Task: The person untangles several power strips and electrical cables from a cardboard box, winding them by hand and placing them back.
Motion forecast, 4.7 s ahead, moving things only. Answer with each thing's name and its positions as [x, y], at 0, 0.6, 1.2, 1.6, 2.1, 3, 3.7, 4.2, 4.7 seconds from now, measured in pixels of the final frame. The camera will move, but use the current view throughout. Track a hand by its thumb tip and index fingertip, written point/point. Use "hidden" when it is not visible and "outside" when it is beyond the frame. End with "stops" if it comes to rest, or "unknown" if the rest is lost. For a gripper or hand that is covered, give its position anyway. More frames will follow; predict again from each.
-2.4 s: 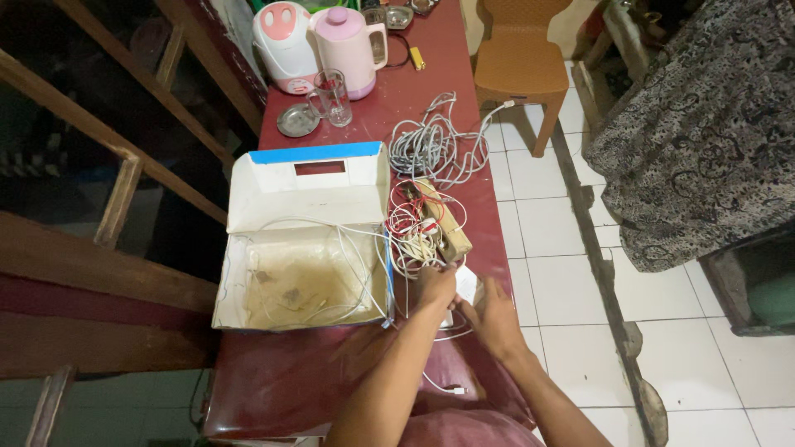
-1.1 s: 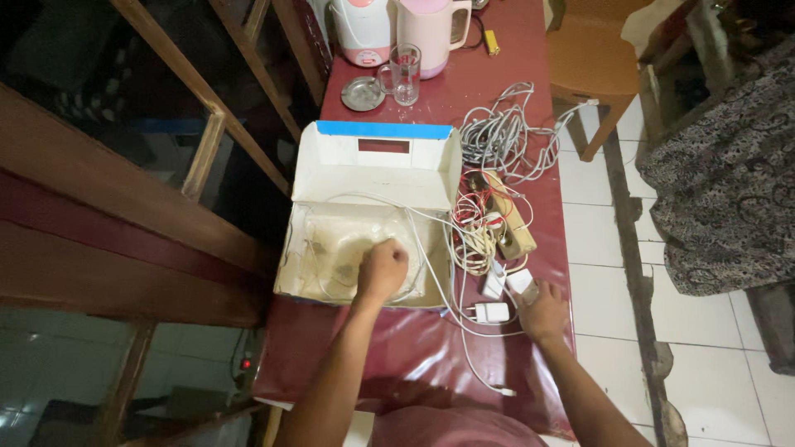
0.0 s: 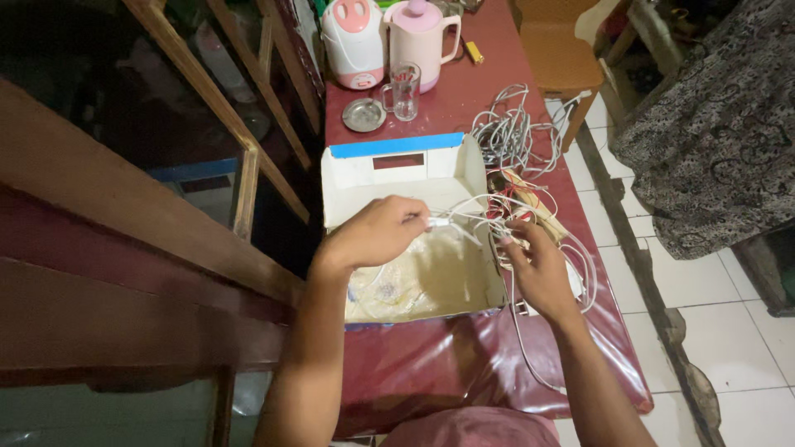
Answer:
long white USB cable: [478, 221] [642, 229] [568, 300] [565, 321] [573, 320] stops
thin white cable: [484, 202] [484, 202] [484, 202] [484, 202] [439, 209] [611, 211] [597, 241] [609, 235] [617, 240]
thin red cable: [507, 199] [507, 199] [507, 199] [507, 199] [507, 199] [507, 199] [507, 199] [507, 199] [499, 182]
short white charging cable: [525, 195] [525, 195] [525, 195] [525, 195] [525, 195] [525, 195] [525, 195] [525, 195] [508, 187]
left hand: [427, 221]/[426, 226] [598, 214]/[609, 220] [532, 311]/[528, 274] [390, 225]/[375, 192] [380, 211]/[377, 211] [646, 147]/[653, 132] [540, 285]/[543, 266] [573, 296]/[573, 267] [518, 259]/[524, 250]
right hand: [508, 241]/[509, 226] [620, 257]/[627, 222] [578, 301]/[587, 290] [606, 330]/[628, 303] [612, 347]/[638, 307] [630, 278]/[616, 285] [584, 282]/[590, 302] [642, 241]/[645, 240] [523, 182]/[515, 178]

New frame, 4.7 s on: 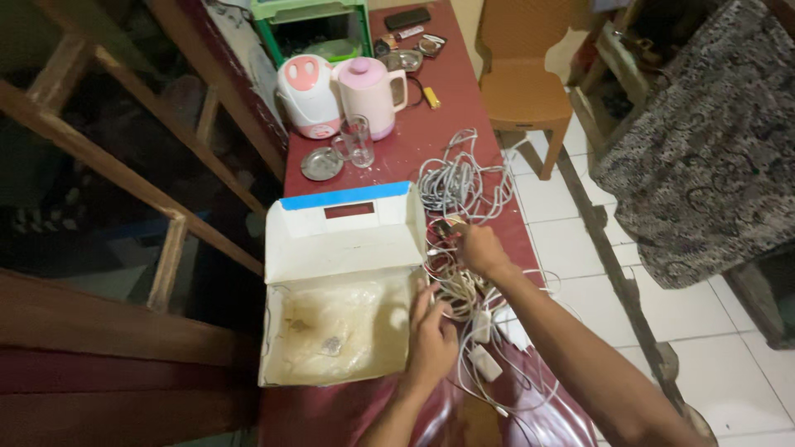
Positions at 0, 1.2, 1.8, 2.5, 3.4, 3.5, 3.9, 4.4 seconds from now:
thin red cable: [441, 236] [433, 252] [445, 305] [468, 322] [489, 317] [498, 313] [500, 332] [465, 349]
short white charging cable: [447, 242] [448, 244] [438, 312] [460, 326] [478, 286] [483, 282] [483, 283] [466, 285]
left hand: [444, 324]/[448, 316] [412, 306]/[408, 291] [428, 328]/[440, 297] [442, 325]/[452, 317] [497, 295]/[500, 249] [504, 297]/[504, 244] [478, 292]/[463, 270] [440, 299]/[444, 309]
right hand: [458, 238]/[452, 233] [462, 231]/[457, 232] [480, 351]/[467, 328] [507, 344]/[499, 349] [523, 344]/[522, 303] [517, 335]/[513, 303] [534, 295]/[524, 294] [505, 298]/[495, 299]

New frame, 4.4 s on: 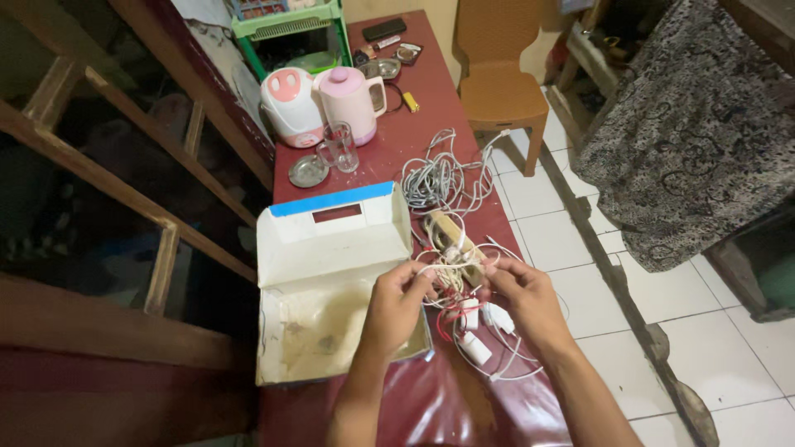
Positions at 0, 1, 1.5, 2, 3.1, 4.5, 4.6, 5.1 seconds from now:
thin red cable: [457, 317] [440, 331] [341, 378] stops
short white charging cable: [455, 261] [378, 229] [424, 241] [442, 225] [469, 156] [379, 288] [387, 291] [421, 317]
left hand: [430, 273]/[435, 282] [340, 202]/[364, 207] [371, 224]/[395, 235] [345, 254]/[361, 255] [289, 224]/[301, 236] [325, 259]/[329, 249] [335, 266]/[339, 259] [386, 346]/[392, 337]
right hand: [490, 268]/[482, 270] [483, 300]/[495, 304] [436, 257]/[446, 227] [490, 220]/[476, 218] [722, 106]/[687, 160] [378, 262]/[355, 299] [406, 270]/[385, 307] [451, 282]/[438, 280]

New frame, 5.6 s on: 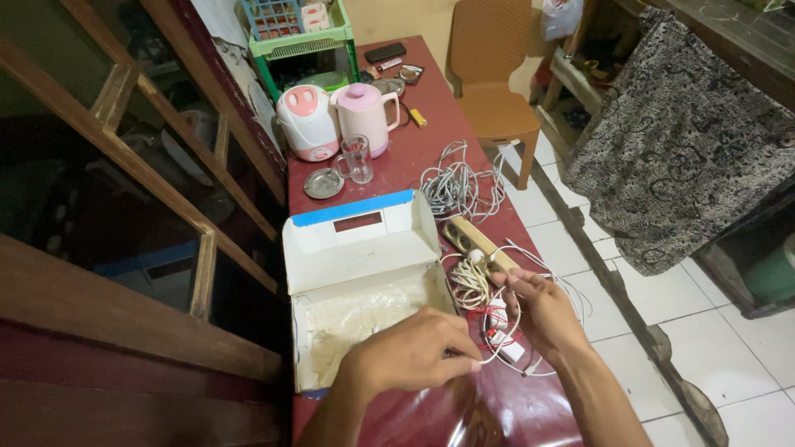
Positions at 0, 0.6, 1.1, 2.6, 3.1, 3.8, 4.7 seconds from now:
short white charging cable: [507, 329] [494, 311] [469, 311] [461, 318] [458, 300] [449, 297] [449, 294]
left hand: [474, 370]/[477, 362] [467, 290]/[479, 282] [456, 285]/[459, 287] [463, 294]/[466, 296] [451, 287]/[451, 273] [443, 288]/[451, 283] [444, 303]/[438, 279]
right hand: [509, 276]/[496, 276] [478, 305]/[473, 308] [491, 289]/[474, 289] [466, 302]/[467, 290] [473, 297]/[467, 300] [463, 307]/[455, 309] [460, 321]/[470, 292]

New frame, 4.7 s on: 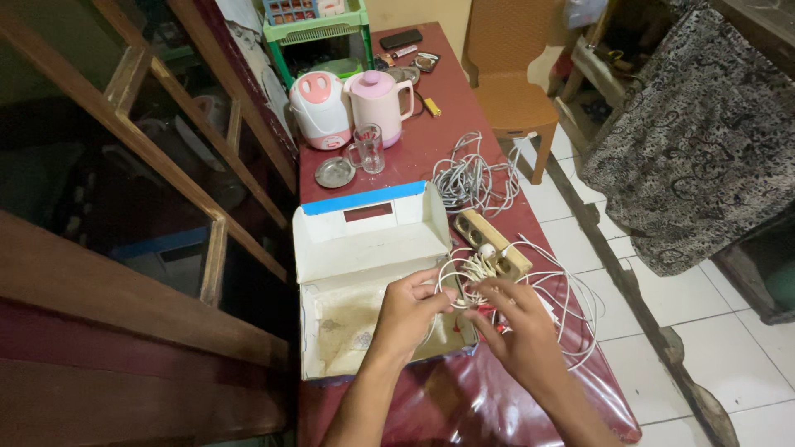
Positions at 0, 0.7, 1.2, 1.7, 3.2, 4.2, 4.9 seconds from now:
short white charging cable: [458, 286] [466, 301] [470, 310] [470, 289] [472, 282] [471, 283] [462, 296]
left hand: [453, 294]/[447, 270] [462, 316]/[460, 307] [464, 299]/[465, 296] [453, 283]/[457, 284] [449, 287]/[455, 288] [462, 301]/[463, 302] [449, 284]/[450, 293]
right hand: [469, 314]/[480, 285] [485, 289]/[473, 303] [472, 305]/[474, 316] [501, 271]/[474, 280] [498, 275]/[488, 272] [480, 290]/[464, 288] [474, 298]/[467, 295]

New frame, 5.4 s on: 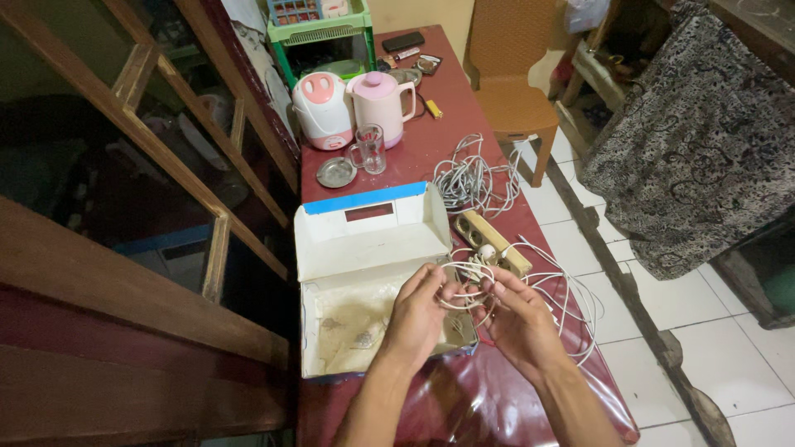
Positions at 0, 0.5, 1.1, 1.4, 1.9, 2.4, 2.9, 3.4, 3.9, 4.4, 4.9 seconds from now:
short white charging cable: [465, 284] [449, 281] [456, 282] [457, 281] [459, 284] [467, 279] [463, 287] [460, 291] [469, 295] [463, 287] [467, 278]
left hand: [436, 268]/[444, 281] [421, 256]/[430, 272] [438, 261]/[443, 282] [439, 261]/[446, 280] [440, 261]/[446, 279] [442, 274]/[455, 285] [473, 286]/[470, 269] [453, 269]/[456, 262] [463, 293]/[465, 280] [452, 280]/[458, 276] [450, 265]/[451, 263]
right hand: [498, 288]/[486, 274] [473, 304]/[465, 294] [478, 298]/[478, 289] [475, 299]/[466, 292] [481, 293]/[473, 279] [492, 280]/[481, 268] [475, 292]/[469, 275] [473, 289]/[476, 283] [476, 284]/[468, 279] [483, 277]/[474, 264] [475, 271]/[461, 268]

